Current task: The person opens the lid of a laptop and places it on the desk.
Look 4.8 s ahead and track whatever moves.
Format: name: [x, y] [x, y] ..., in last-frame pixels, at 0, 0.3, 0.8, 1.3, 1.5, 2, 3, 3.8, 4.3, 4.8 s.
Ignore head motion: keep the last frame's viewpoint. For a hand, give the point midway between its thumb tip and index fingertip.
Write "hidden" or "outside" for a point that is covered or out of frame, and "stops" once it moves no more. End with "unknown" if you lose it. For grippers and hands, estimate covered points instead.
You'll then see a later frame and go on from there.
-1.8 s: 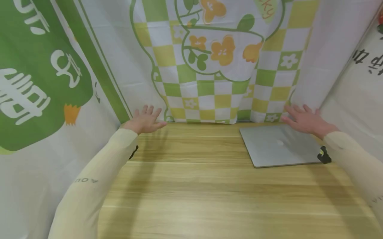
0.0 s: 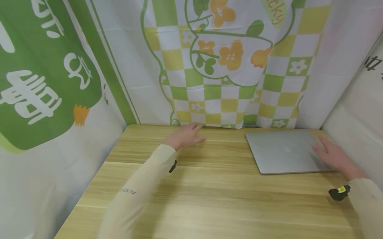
left hand: [199, 131] [207, 132] [218, 134] [225, 134] [227, 135] [234, 138] [245, 146] [246, 150] [242, 150] [241, 151]
right hand: [308, 138] [308, 142] [314, 145] [312, 148] [312, 148] [314, 149] [317, 150] [315, 154] stops

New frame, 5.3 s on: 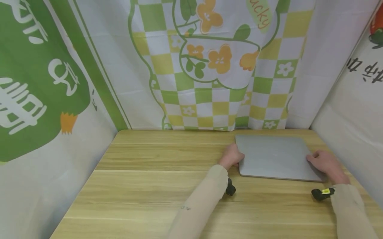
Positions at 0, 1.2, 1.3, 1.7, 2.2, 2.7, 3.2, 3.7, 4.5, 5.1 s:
silver laptop: [275, 157] [270, 159] [269, 159] [268, 159] [266, 160] [265, 161] [263, 161] [261, 162] [257, 163] [254, 163]
left hand: [232, 153] [230, 154] [230, 154] [228, 154] [226, 155] [224, 158] [222, 159] [221, 160] [217, 161] [214, 161]
right hand: [304, 157] [299, 160] [298, 160] [296, 161] [295, 161] [293, 161] [290, 162] [289, 162] [285, 162] [281, 162]

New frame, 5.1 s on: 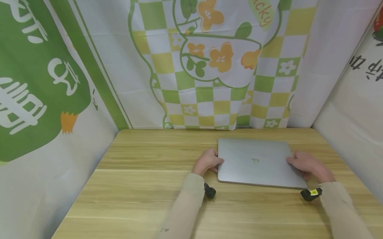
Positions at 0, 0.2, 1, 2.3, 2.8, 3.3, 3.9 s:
silver laptop: [256, 162] [255, 162] [249, 162] [242, 164] [239, 164] [237, 165] [233, 165]
left hand: [216, 161] [214, 160] [209, 160] [202, 161] [199, 162] [196, 162] [194, 162]
right hand: [283, 161] [282, 161] [276, 160] [270, 162] [266, 163] [264, 163] [261, 164]

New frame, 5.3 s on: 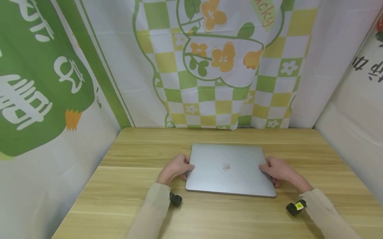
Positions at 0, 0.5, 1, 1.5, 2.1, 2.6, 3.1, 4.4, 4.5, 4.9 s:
silver laptop: [227, 169] [224, 171] [222, 173] stops
left hand: [187, 166] [183, 170] [179, 173] [179, 174] [179, 175] [179, 174] [179, 174] [179, 181] [179, 183] [178, 185]
right hand: [256, 168] [253, 169] [251, 171] [251, 173] [252, 174] [246, 177] [230, 183] [210, 195] stops

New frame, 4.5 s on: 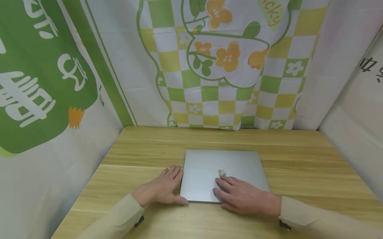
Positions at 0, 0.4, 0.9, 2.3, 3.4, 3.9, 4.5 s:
right hand: [211, 196] [211, 195] [212, 193] [211, 194] [213, 193] [213, 191] [214, 185]

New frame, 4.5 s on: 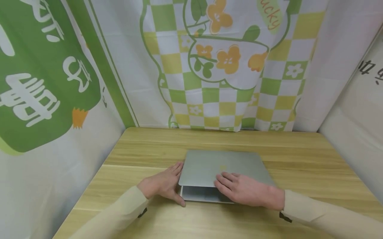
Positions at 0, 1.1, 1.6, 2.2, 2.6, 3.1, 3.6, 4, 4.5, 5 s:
right hand: [215, 185] [216, 173] [218, 167] [218, 164] [219, 162] [219, 153] [219, 149] [219, 148] [218, 144] [215, 140]

